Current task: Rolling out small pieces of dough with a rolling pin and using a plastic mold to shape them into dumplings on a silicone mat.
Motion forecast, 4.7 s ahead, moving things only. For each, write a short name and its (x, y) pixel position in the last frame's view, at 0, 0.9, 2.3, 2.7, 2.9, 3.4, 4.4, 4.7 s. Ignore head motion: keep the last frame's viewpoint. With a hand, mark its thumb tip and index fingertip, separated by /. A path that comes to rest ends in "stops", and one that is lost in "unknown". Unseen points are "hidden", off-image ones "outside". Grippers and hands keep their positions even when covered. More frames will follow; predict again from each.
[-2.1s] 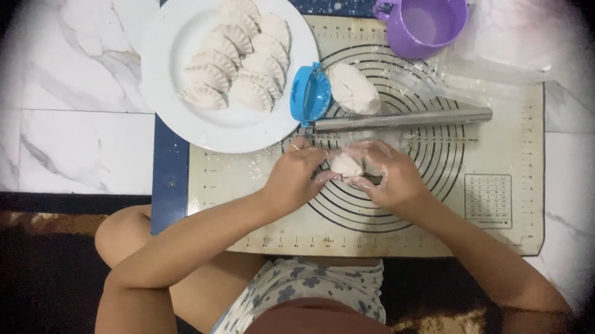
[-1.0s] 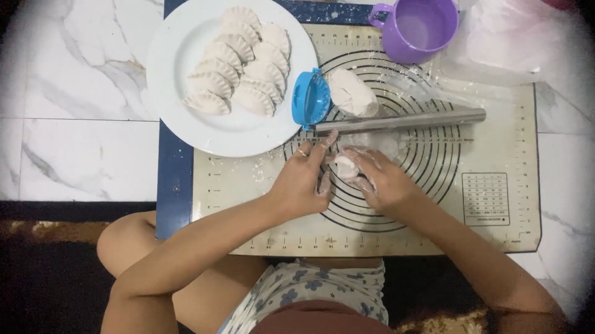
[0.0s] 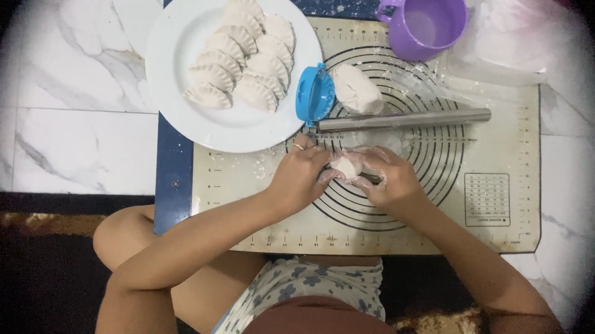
left hand: (339, 172)/(331, 158) (339, 158)/(334, 152) (337, 172)/(333, 159) (334, 162)/(333, 155) (335, 162)/(334, 152) (337, 174)/(340, 136) (340, 171)/(339, 157) (340, 162)/(336, 154)
right hand: (345, 178)/(345, 157) (352, 182)/(358, 158) (346, 174)/(347, 154) (349, 160)/(347, 151) (349, 176)/(350, 151) (350, 168)/(351, 151) (351, 172)/(354, 151) (347, 159)/(353, 150)

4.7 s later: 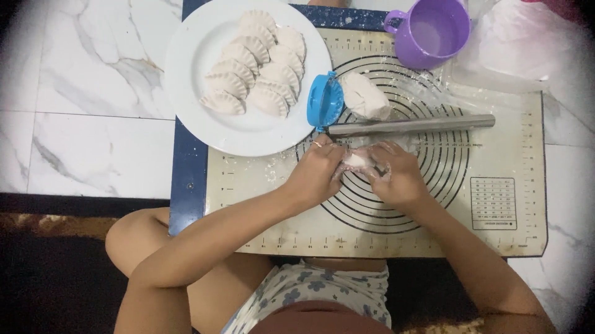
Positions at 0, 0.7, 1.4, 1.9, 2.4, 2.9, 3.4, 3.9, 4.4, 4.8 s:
left hand: (349, 167)/(345, 159) (340, 165)/(338, 162) (344, 160)/(343, 150) (350, 167)/(347, 147) (338, 156)/(338, 160) (354, 182)/(344, 162) (341, 164)/(331, 160) (336, 162)/(331, 162) (346, 170)/(345, 152) (347, 179)/(343, 166)
right hand: (355, 164)/(361, 155) (357, 169)/(356, 156) (371, 170)/(360, 154) (361, 168)/(362, 159) (347, 162)/(354, 162) (361, 164)/(356, 154) (352, 165)/(351, 146) (354, 157)/(353, 148) (367, 168)/(363, 159) (360, 178)/(357, 159)

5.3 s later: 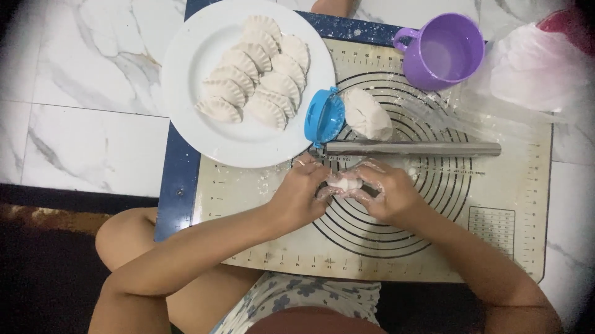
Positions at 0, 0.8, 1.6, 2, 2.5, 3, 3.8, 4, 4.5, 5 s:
small piece of dough: (346, 184) (346, 183) (352, 174) (357, 175) (353, 177) (344, 174) (352, 178) stops
left hand: (333, 190)/(331, 178) (341, 191)/(334, 172) (337, 177)/(329, 172) (351, 189)/(347, 167) (341, 185)/(335, 173) (347, 182)/(336, 160) (350, 201)/(336, 168) (342, 195)/(334, 170) (337, 185)/(335, 181) (340, 182)/(337, 170)
right hand: (346, 192)/(347, 180) (353, 197)/(353, 171) (361, 191)/(348, 170) (368, 182)/(357, 164) (357, 186)/(355, 177) (351, 174)/(348, 167) (357, 192)/(355, 160) (354, 187)/(353, 165) (355, 182)/(356, 173) (354, 195)/(353, 158)

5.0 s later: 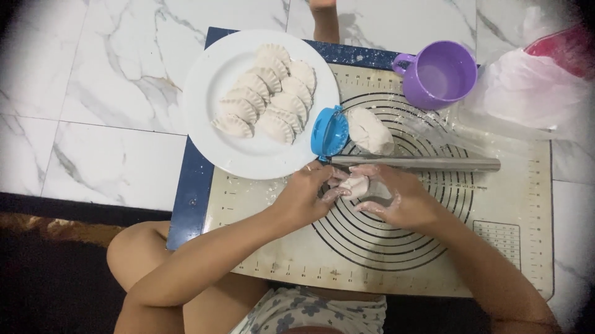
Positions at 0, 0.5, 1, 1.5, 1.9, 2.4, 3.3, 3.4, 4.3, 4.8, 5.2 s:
steel rolling pin: (416, 162) (416, 162) (416, 162) (416, 162) (416, 162) (416, 162) (416, 162) (416, 162) (376, 201) (383, 195) (383, 187)
left hand: (345, 192)/(341, 180) (344, 196)/(338, 192) (353, 203)/(339, 187) (346, 200)/(342, 196) (367, 225)/(351, 181) (415, 233)/(430, 165) (402, 244)/(424, 181) (392, 229)/(409, 161) (356, 198)/(354, 162) (363, 187)/(357, 139) (368, 188)/(364, 134)
right hand: (358, 205)/(356, 170) (361, 199)/(356, 186) (365, 200)/(361, 184) (362, 200)/(359, 192) (384, 187)/(386, 170) (512, 169)/(490, 138) (459, 119)/(459, 120) (423, 131)/(427, 134) (380, 218)/(381, 199) (380, 203)/(398, 148) (376, 183)/(394, 131)

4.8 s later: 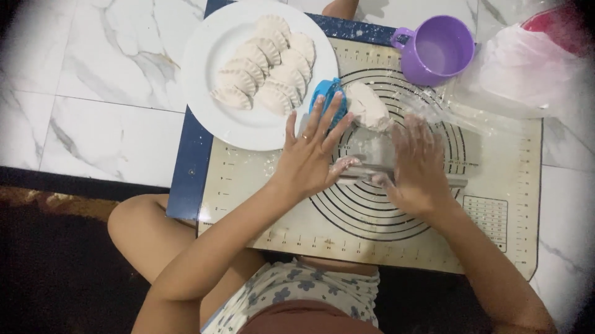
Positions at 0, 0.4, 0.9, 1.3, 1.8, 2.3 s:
left hand: (357, 163)/(353, 114) (362, 164)/(359, 110) (364, 197)/(349, 127) (364, 159)/(355, 100) (364, 176)/(353, 111) (367, 196)/(346, 125)
right hand: (373, 178)/(392, 125) (370, 158)/(388, 109) (369, 191)/(386, 145) (375, 142)/(396, 95) (367, 152)/(391, 106) (374, 192)/(388, 163)

